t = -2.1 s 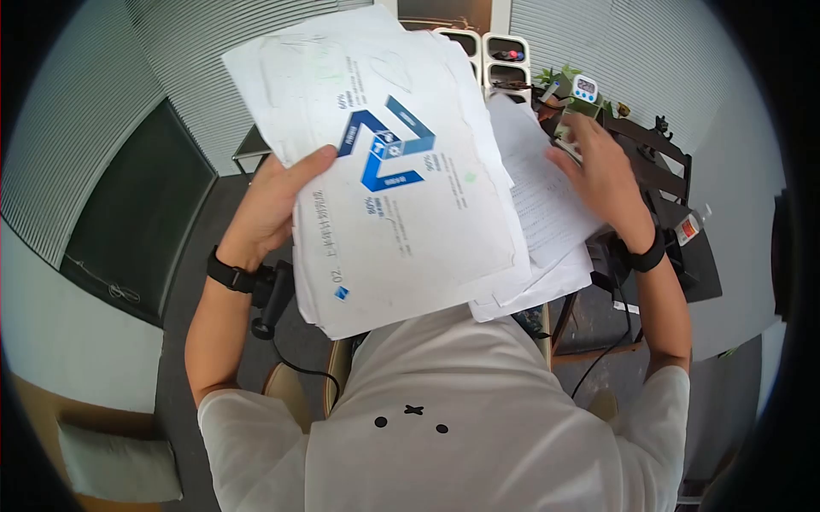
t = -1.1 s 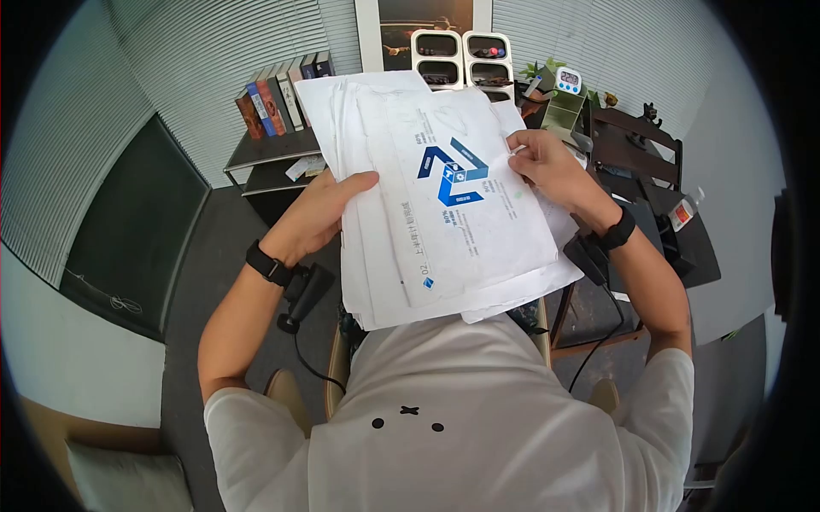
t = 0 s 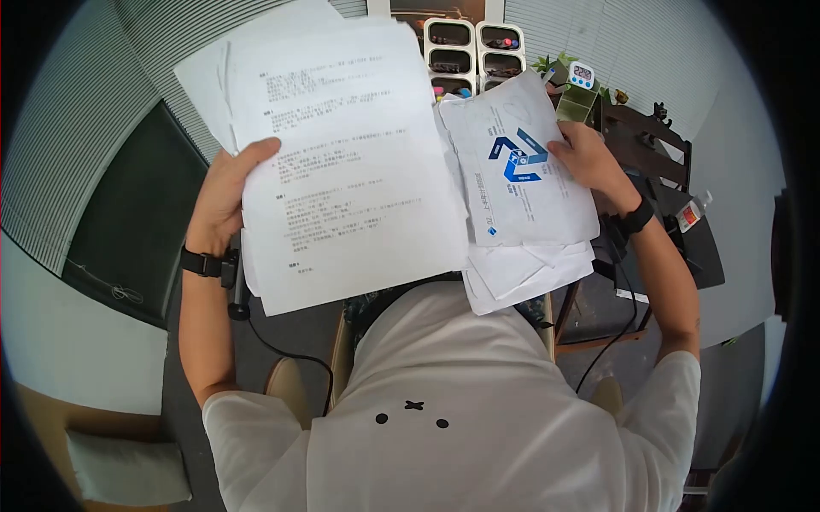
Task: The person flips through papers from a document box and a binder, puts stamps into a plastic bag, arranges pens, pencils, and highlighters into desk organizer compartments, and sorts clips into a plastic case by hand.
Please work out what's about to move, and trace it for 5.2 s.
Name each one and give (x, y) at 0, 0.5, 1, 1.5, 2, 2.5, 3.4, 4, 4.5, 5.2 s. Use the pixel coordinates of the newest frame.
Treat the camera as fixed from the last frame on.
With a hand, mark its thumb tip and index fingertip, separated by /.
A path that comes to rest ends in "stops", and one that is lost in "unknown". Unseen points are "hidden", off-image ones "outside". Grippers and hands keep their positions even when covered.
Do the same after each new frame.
stack of white papers: (340, 160) (448, 179) (440, 180) (437, 184) (439, 182) (451, 191) stops
sheet with printed text: (348, 164) (451, 181) (445, 181) (443, 185) (445, 184) (455, 194) (462, 189) stops
left hand: (280, 138)/(282, 128) (385, 121)/(388, 107) (374, 121)/(387, 88) (373, 119)/(389, 89) (358, 117)/(360, 108) (373, 117)/(382, 108) (369, 110)/(379, 109) (373, 112)/(379, 101) (373, 114)/(377, 103) (375, 107)/(378, 101)
right hand: (552, 147)/(559, 142) (538, 132)/(527, 115) (575, 119)/(548, 102) (550, 132)/(546, 139) (554, 131)/(547, 139) (569, 145)/(564, 151) (577, 146)/(564, 136) (577, 144)/(564, 137) (576, 140)/(562, 138) (575, 141)/(559, 132)

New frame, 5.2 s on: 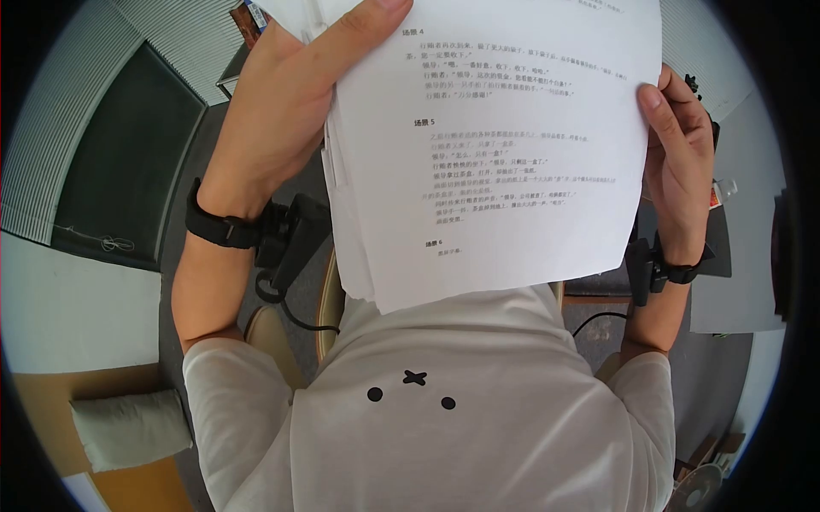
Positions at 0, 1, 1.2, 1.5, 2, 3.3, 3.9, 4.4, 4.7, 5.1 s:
right hand: (646, 93)/(624, 75) (645, 95)/(624, 89) (642, 96)/(621, 87) (643, 95)/(618, 79) (646, 95)/(618, 79) (644, 94)/(625, 98) (643, 93)/(624, 91) (641, 88)/(618, 85) stops

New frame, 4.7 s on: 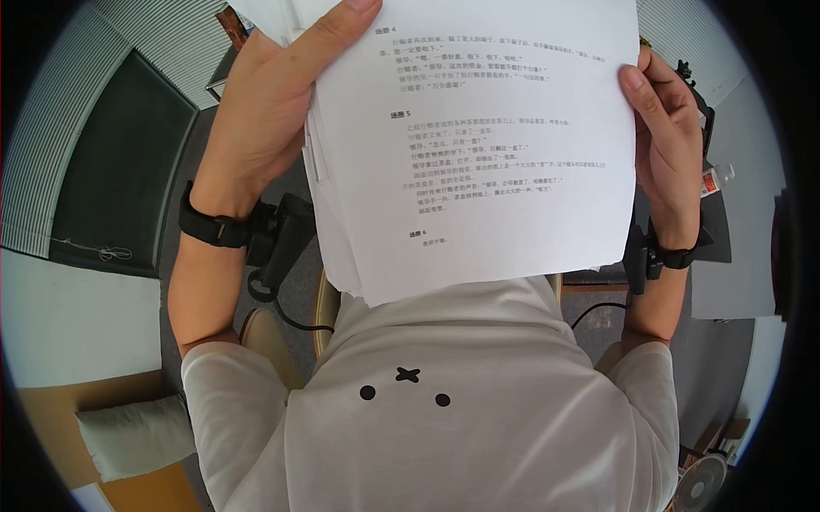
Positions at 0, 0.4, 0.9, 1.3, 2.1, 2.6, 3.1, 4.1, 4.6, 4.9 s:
left hand: (345, 3)/(363, 7) outside outside/(363, 6) (333, 9)/(358, 35) (348, 1)/(367, 6) outside outside (345, 4)/(363, 8) stops

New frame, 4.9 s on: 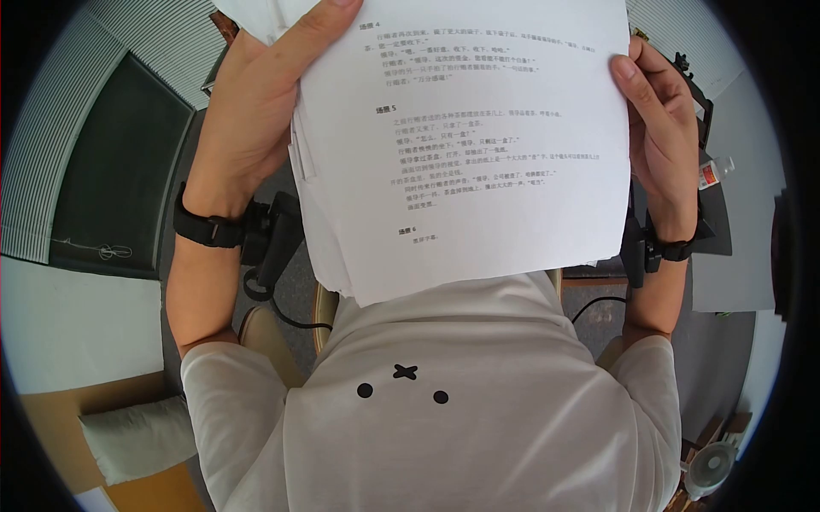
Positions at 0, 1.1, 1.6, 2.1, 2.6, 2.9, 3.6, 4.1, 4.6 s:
left hand: outside/(346, 6) outside/(347, 1) outside outside/(352, 1) outside outside outside outside outside
right hand: (621, 64)/(597, 61) (620, 62)/(599, 59) (615, 54)/(598, 62) (605, 63)/(595, 60) (612, 61)/(590, 46) (613, 60)/(590, 48) (610, 59)/(592, 51) (609, 58)/(587, 49) (611, 55)/(583, 46)

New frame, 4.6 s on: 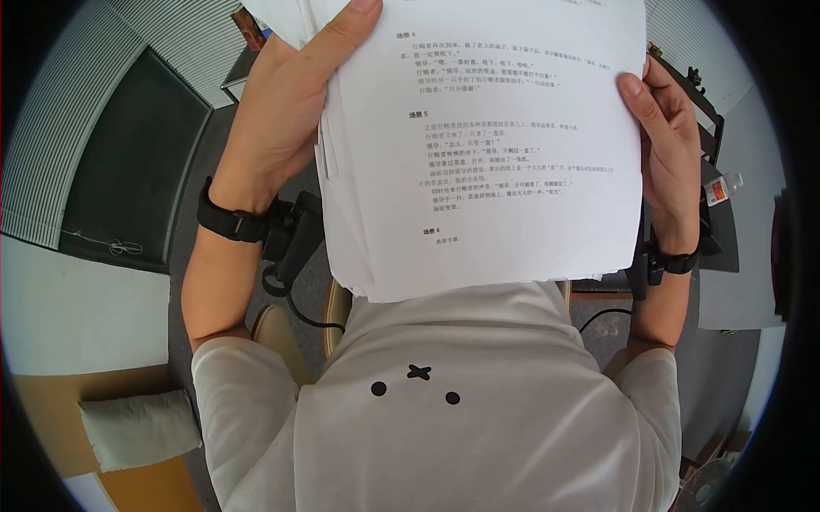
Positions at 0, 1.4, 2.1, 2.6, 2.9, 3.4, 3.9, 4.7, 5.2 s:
stack of white papers: (482, 113) (480, 112) (480, 112) (474, 113) (471, 113) (467, 112) (462, 112) (453, 114) (448, 113)
sheet with printed text: (491, 115) (491, 115) (493, 116) (486, 117) (482, 117) (474, 116) (467, 116) (455, 118) (447, 117)
left hand: (351, 6)/(368, 11) (350, 4)/(363, 13) (348, 6)/(356, 12) (340, 6)/(354, 15) (338, 9)/(354, 14) (326, 8)/(351, 16) (323, 8)/(343, 15) (311, 12)/(336, 17) (302, 16)/(330, 17)
right hand: (626, 79)/(598, 68) (622, 85)/(597, 57) (625, 83)/(596, 58) (621, 83)/(594, 67) (619, 84)/(590, 64) (618, 82)/(589, 57) (614, 80)/(585, 56) (607, 81)/(579, 54) (601, 78)/(573, 49)

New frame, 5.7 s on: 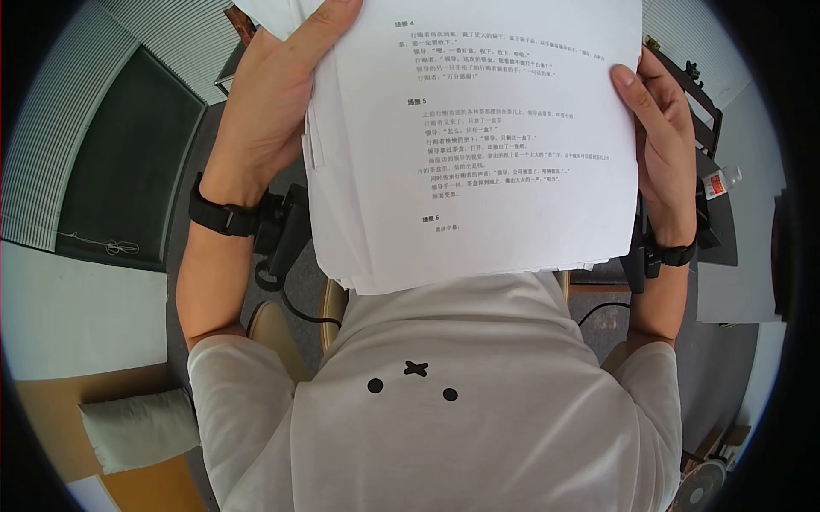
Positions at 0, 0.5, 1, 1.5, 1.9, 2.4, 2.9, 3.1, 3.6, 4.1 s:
stack of white papers: (474, 101) (466, 102) (413, 51) (402, 37) (366, 37) (432, 57) (483, 72) (476, 70) (477, 90) (475, 95)
sheet with printed text: (488, 104) (484, 103) (604, 97) (601, 85) (584, 85) (614, 175) stops
sheet with red and blue scribbles: hidden hidden (458, 43) (451, 25) (393, 24) (447, 57) (487, 77) (481, 75) (489, 91) (501, 94)
left hand: outside/(355, 6) outside/(342, 4) outside outside outside outside (410, 5)/(398, 4) (400, 7)/(388, 7) (405, 23)/(393, 26) (405, 28)/(394, 28)
right hand: (621, 73)/(591, 44) (610, 70)/(585, 46) (651, 100)/(655, 109) (643, 88)/(636, 96) (636, 83)/(623, 86) (631, 119)/(636, 79) (581, 107)/(601, 99) (571, 90)/(592, 77) (563, 82)/(563, 98) (580, 84)/(567, 66)

